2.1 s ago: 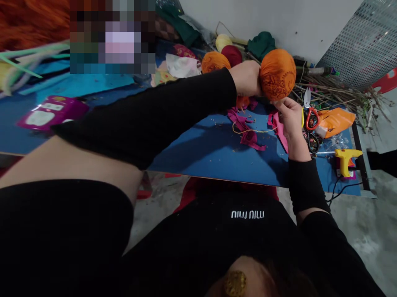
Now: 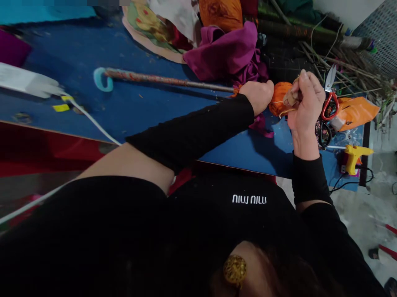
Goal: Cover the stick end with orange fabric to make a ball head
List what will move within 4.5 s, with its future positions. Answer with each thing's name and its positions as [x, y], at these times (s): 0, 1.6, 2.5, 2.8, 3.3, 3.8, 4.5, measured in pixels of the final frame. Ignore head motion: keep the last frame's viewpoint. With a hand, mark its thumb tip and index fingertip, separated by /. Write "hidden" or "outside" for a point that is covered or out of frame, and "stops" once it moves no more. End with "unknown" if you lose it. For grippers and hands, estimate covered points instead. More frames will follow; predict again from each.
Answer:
stick with orange fabric ball head: [281, 98] hidden [284, 112] [294, 92] [284, 64] [280, 92] [277, 90]
pale yellow string: [288, 111] [289, 79] [294, 92] [288, 90] [278, 86] [290, 99] [293, 88]
right hand: [302, 70]/[299, 91] [314, 71]/[292, 90] [319, 67]/[304, 90] [291, 74]/[290, 91] [289, 78]/[282, 98] [326, 65]/[296, 96] [314, 71]/[295, 92]

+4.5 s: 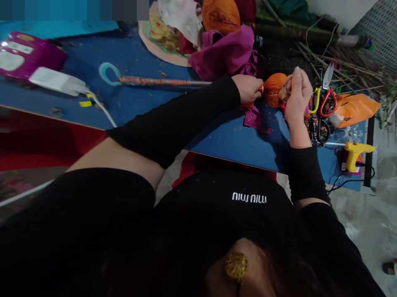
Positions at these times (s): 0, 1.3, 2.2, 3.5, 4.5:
stick with orange fabric ball head: [275, 89] [306, 50] [289, 73] [291, 42] [274, 50]
pale yellow string: [287, 83] hidden [284, 88] [273, 73] hidden
left hand: [259, 95]/[261, 92] [271, 68]/[275, 63] [270, 86]/[271, 83] [263, 58]/[265, 53] [263, 57]/[270, 86]
right hand: [304, 64]/[290, 88] [302, 70]/[303, 84] [299, 73]/[283, 92] [276, 76]/[273, 93] unknown

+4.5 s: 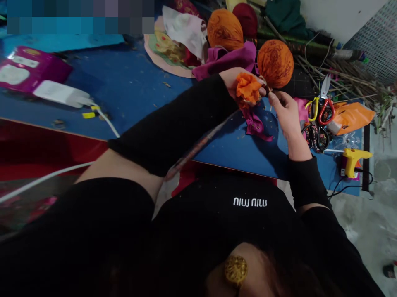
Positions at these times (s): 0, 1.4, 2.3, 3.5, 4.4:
stick with orange fabric ball head: [275, 64] [271, 88] [269, 94] stops
pale yellow string: hidden [267, 102] [261, 110] [257, 118] [258, 114]
left hand: [265, 70]/[270, 95] [266, 96]/[265, 110] [258, 113]/[253, 107] [263, 112]/[260, 116] [261, 108]/[261, 110]

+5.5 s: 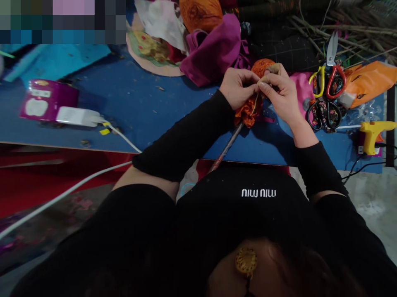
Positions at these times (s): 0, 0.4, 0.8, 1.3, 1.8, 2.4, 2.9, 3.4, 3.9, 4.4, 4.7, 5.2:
pale yellow string: [257, 96] [257, 97] [253, 94] [252, 87] [251, 86] [256, 91] [256, 91] [258, 94] [258, 90] [261, 80] [259, 79] [257, 84]
left hand: [269, 88]/[260, 91] [269, 93]/[261, 93] [268, 88]/[258, 86] [263, 80]/[254, 82] [262, 79]/[256, 81] [259, 81]/[255, 81] [253, 88]/[256, 87] [257, 91]/[256, 94] [254, 87]/[256, 88] [253, 84]/[262, 84] [254, 82]/[258, 83] [254, 83]/[257, 83]
right hand: [255, 81]/[257, 88] [261, 72]/[258, 70] [256, 83]/[261, 84] [259, 73]/[263, 67] [257, 77]/[259, 77] [254, 106]/[262, 109] [260, 74]/[259, 76] [258, 80]/[255, 81] [258, 83]/[256, 82] [272, 74]/[274, 83] [290, 59]/[291, 51] [261, 78]/[261, 83]

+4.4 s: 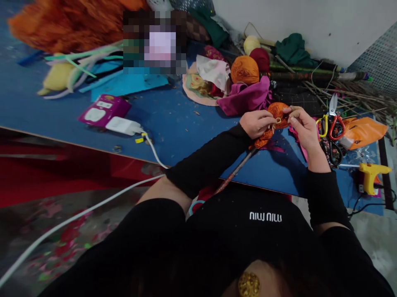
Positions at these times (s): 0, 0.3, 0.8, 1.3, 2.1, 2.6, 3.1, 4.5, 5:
pale yellow string: [279, 120] [276, 119] [273, 122] [274, 122] [274, 121] [278, 123] [272, 124] [272, 127] [269, 119]
left hand: [271, 122]/[277, 123] [272, 120]/[274, 121] [272, 121]/[273, 121] [270, 115]/[263, 119] [265, 117]/[259, 117] [267, 120]/[262, 118] [268, 113]/[258, 119] [270, 110]/[257, 115] [274, 113]/[262, 114]
right hand: [289, 119]/[288, 124] [303, 111]/[303, 105] [278, 119]/[277, 121] [282, 124]/[283, 129] [282, 119]/[280, 122] [292, 118]/[284, 122] [282, 132]/[284, 136] [289, 110]/[284, 126] [266, 119]/[271, 125]

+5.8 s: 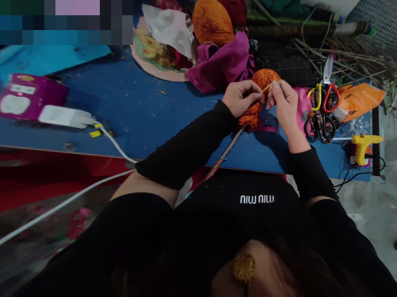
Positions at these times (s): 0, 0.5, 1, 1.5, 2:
stick with orange fabric ball head: [265, 83] [261, 90] [265, 84] stops
pale yellow string: [267, 88] [260, 94] [266, 75] [261, 77] [258, 78]
left hand: [263, 96]/[261, 98] [269, 102]/[262, 103] [262, 90]/[261, 96] [265, 90]/[258, 98] [265, 96]/[257, 93]
right hand: [274, 78]/[270, 99] [252, 73]/[255, 90] [277, 60]/[274, 51] [260, 90]/[258, 86] [260, 103]/[261, 103]

